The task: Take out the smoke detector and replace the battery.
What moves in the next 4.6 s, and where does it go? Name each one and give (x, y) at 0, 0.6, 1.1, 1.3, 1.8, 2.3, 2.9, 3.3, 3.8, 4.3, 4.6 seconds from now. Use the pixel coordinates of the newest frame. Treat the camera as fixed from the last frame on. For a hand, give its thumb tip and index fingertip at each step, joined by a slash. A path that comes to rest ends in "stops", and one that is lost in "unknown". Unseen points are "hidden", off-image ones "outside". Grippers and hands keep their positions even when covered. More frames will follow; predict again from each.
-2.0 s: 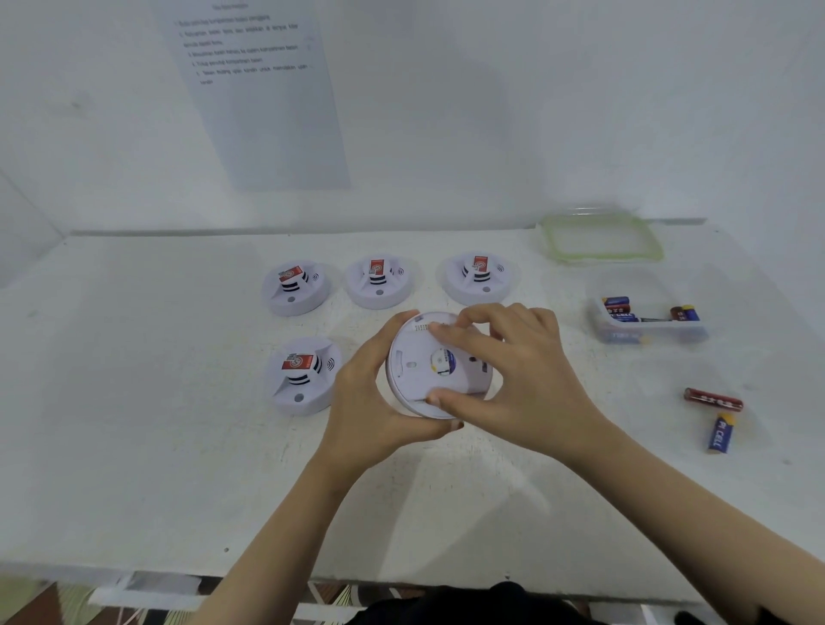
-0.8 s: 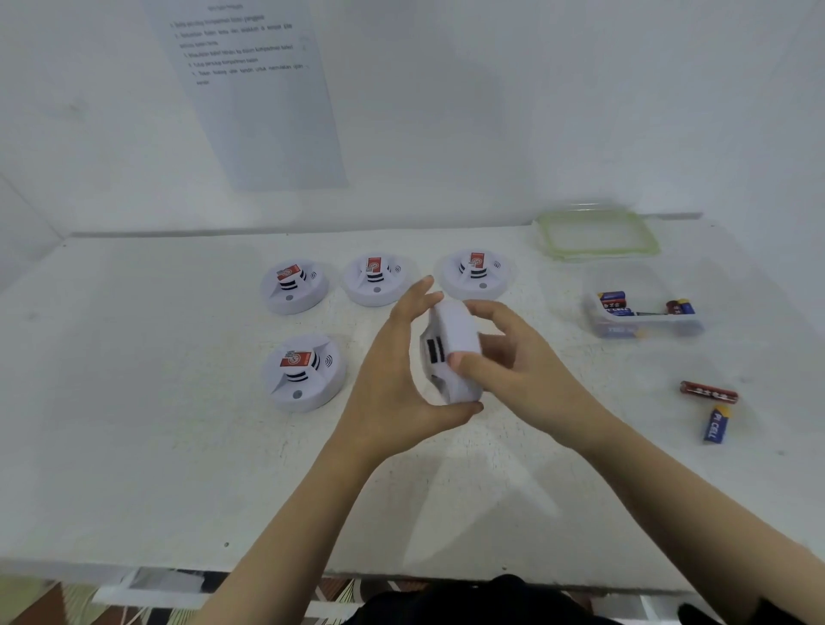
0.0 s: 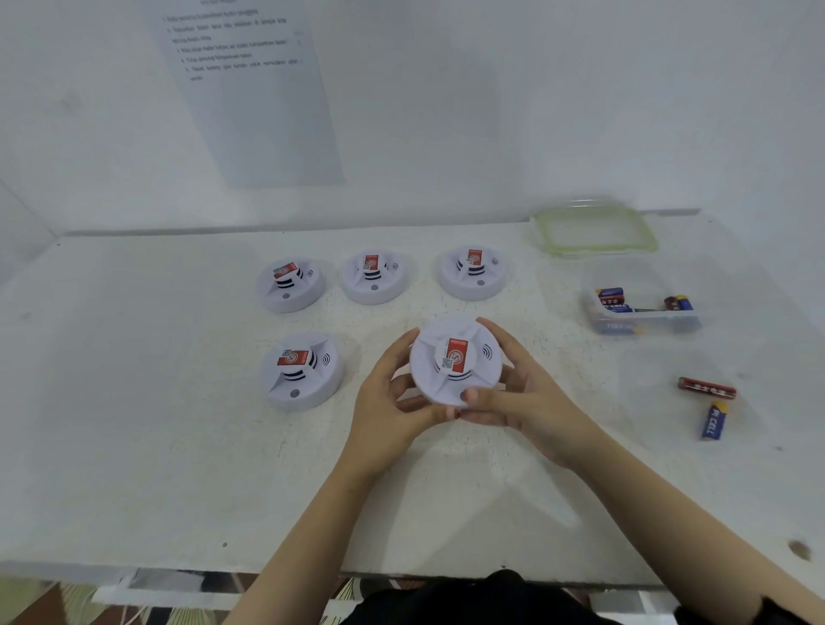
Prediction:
right hand: (460, 396)/(468, 324) (460, 403)/(470, 327) (462, 403)/(469, 328) (462, 404)/(470, 328) (462, 405)/(469, 330) (471, 381)/(475, 325) stops

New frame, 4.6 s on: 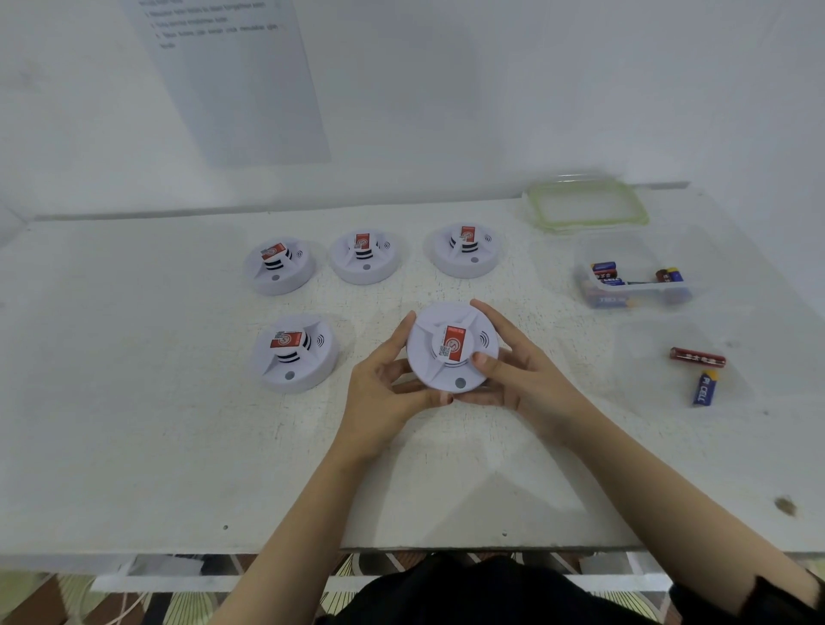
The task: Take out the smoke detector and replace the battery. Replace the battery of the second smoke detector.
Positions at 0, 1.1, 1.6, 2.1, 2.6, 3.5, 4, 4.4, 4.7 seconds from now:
white round smoke detector: (452, 347) (461, 348) (468, 357) (477, 356) stops
white round smoke detector: (294, 353) (294, 353) (294, 353) (292, 352) (291, 354) (420, 359) (412, 374) (403, 385) (392, 385)
white mounting plate: hidden hidden hidden hidden hidden (421, 353) (413, 367) (405, 379) (394, 379)
left hand: (450, 396)/(421, 314) (465, 400)/(429, 320) (480, 395)/(461, 337) (298, 372)/(258, 320) (306, 385)/(294, 352) (427, 420)/(402, 315) (416, 433)/(394, 332) (406, 450)/(387, 343) (394, 449)/(373, 345)
right hand: (472, 360)/(470, 305) (467, 400)/(470, 310) (477, 405)/(480, 321) (335, 368)/(341, 305) (317, 380)/(319, 327) (418, 403)/(400, 313) (415, 403)/(377, 331) (413, 408)/(361, 347) (397, 411)/(357, 347)

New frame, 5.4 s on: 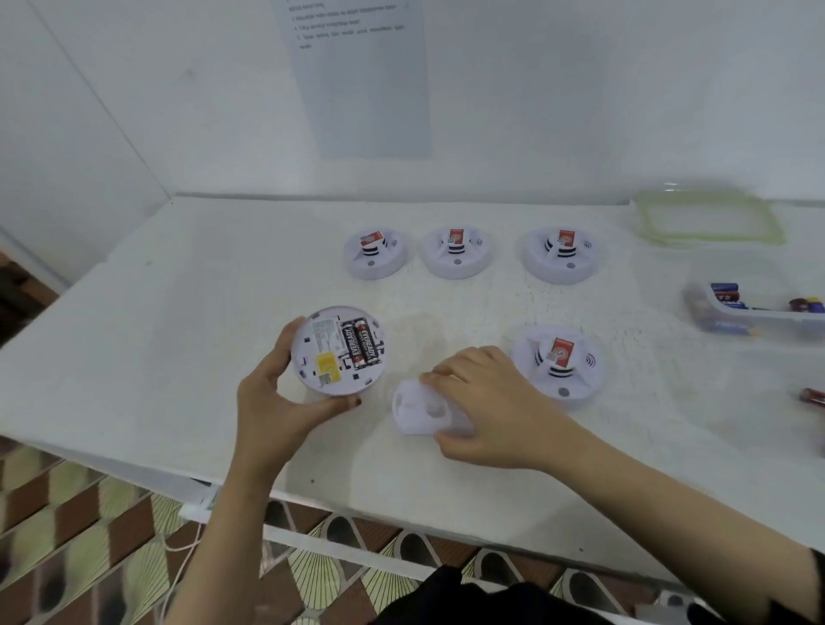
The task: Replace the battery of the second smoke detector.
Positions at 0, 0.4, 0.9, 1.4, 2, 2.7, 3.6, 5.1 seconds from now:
white round smoke detector: (339, 350) (437, 334) (618, 307) (756, 327) outside outside (821, 330) outside
black Eveready AA battery: (366, 341) (462, 329) (631, 312) (755, 338) (818, 342) (821, 345) outside (755, 441)
black Eveready AA battery: (352, 345) (448, 331) (618, 311) (744, 332) (815, 336) (813, 345) (776, 327) outside
left hand: (359, 403)/(319, 327) (454, 389)/(420, 295) (625, 365)/(599, 258) (765, 390)/(731, 274) outside outside outside/(790, 274) outside
right hand: (440, 435)/(428, 388) (486, 320)/(479, 277) (679, 307)/(663, 263) outside/(801, 305) outside outside outside outside

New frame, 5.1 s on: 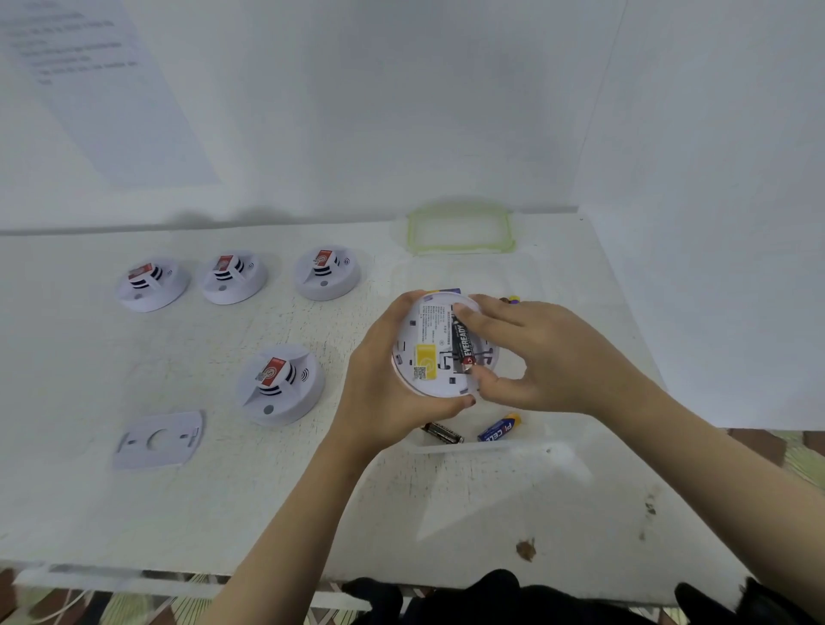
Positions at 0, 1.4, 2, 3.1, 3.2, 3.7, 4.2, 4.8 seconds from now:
white round smoke detector: (443, 344) (413, 268) (411, 272) (425, 277) (425, 277) (425, 270) (424, 270) (414, 272)
black Eveready AA battery: (463, 343) (474, 393) stops
black Eveready AA battery: hidden hidden (466, 231) (449, 275) (451, 275) (450, 266) (449, 267) (437, 265)
red AA battery: hidden hidden (501, 294) (501, 294) (501, 294) (501, 294) (501, 294) (472, 277)
left hand: (473, 390)/(434, 296) (441, 306)/(379, 231) (440, 309)/(379, 241) (458, 310)/(399, 244) (460, 308)/(400, 242) (460, 300)/(402, 237) (455, 299)/(393, 238) (446, 301)/(388, 241)
right hand: (471, 364)/(457, 307) (484, 302)/(477, 306) (473, 225)/(489, 211) (451, 259)/(443, 264) (452, 258)/(441, 258) (451, 235)/(441, 232) (445, 239)/(434, 232) (493, 295)/(494, 296)

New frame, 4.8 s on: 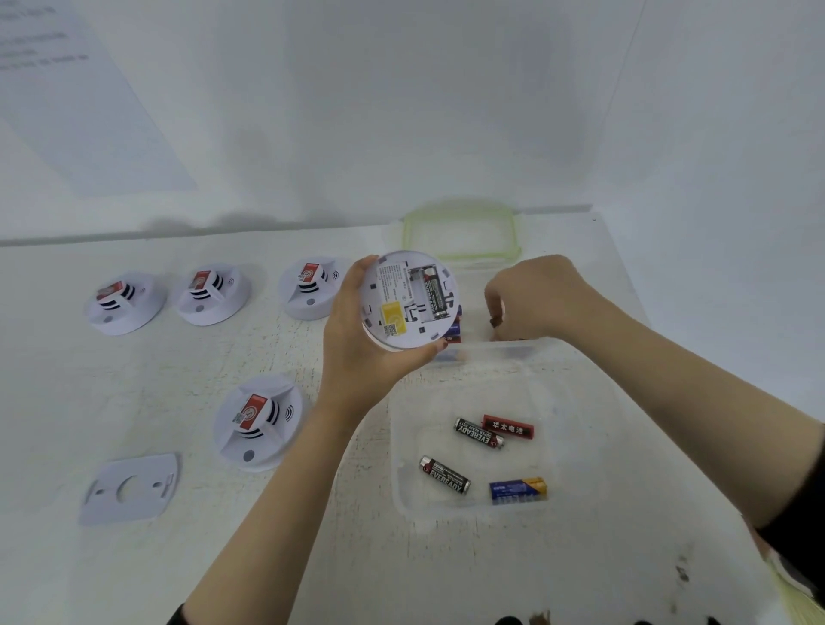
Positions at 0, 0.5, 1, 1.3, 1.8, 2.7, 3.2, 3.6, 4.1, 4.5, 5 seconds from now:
white round smoke detector: (409, 299) (418, 300) (426, 311) (433, 315) (431, 343) (236, 412) outside outside outside outside outside
white mounting plate: (130, 488) (130, 488) (130, 488) (130, 488) (130, 488) (130, 488) (115, 494) (105, 478) (124, 501) (79, 466) (38, 453)
black Eveready AA battery: (434, 291) (451, 292) (457, 299) (467, 305) (463, 332) (272, 396) (15, 470) outside outside (11, 465) hidden
red AA battery: (475, 308) (447, 292) (442, 303) (451, 311) (448, 329) (265, 397) (5, 478) outside outside (12, 467) hidden
left hand: (446, 335)/(378, 263) (459, 339)/(395, 261) (468, 350)/(399, 263) (473, 362)/(401, 265) (476, 393)/(399, 289) (283, 457)/(204, 363) (43, 523)/outside outside outside (3, 519)/outside (7, 512)/outside
right hand: (499, 318)/(500, 318) (459, 292)/(461, 290) (452, 329)/(441, 316) (451, 347)/(472, 257) (455, 367)/(459, 288) (281, 386)/(260, 350) (110, 538)/(140, 503) (59, 523)/(79, 461) (72, 545)/(116, 475) (19, 507)/(60, 448) (3, 495)/(16, 438)

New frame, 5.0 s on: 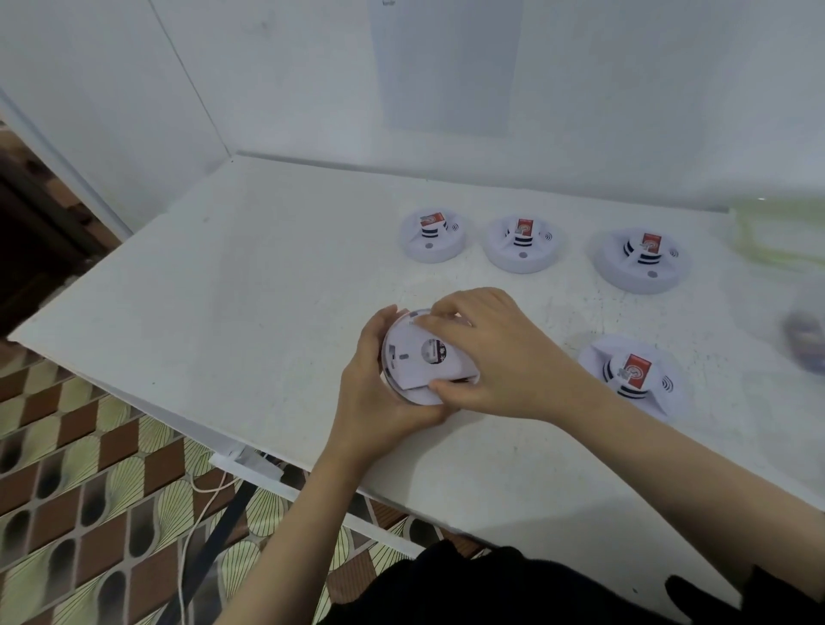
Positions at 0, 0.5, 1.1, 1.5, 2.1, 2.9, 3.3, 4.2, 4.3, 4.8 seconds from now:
white round smoke detector: (427, 357) (426, 348) (430, 347) (429, 341) (445, 321) (453, 339) stops
left hand: (454, 397)/(402, 308) (451, 388)/(409, 309) (460, 390)/(414, 306) (470, 375)/(419, 274) (461, 371)/(415, 298) (464, 382)/(419, 305) (460, 379)/(418, 305) stops
right hand: (434, 380)/(424, 332) (428, 375)/(418, 323) (429, 369)/(431, 316) (419, 352)/(428, 285) (462, 337)/(467, 279) (455, 377)/(473, 298) (454, 379)/(472, 299) (458, 375)/(476, 299) (463, 360)/(477, 296) (475, 345)/(479, 295)

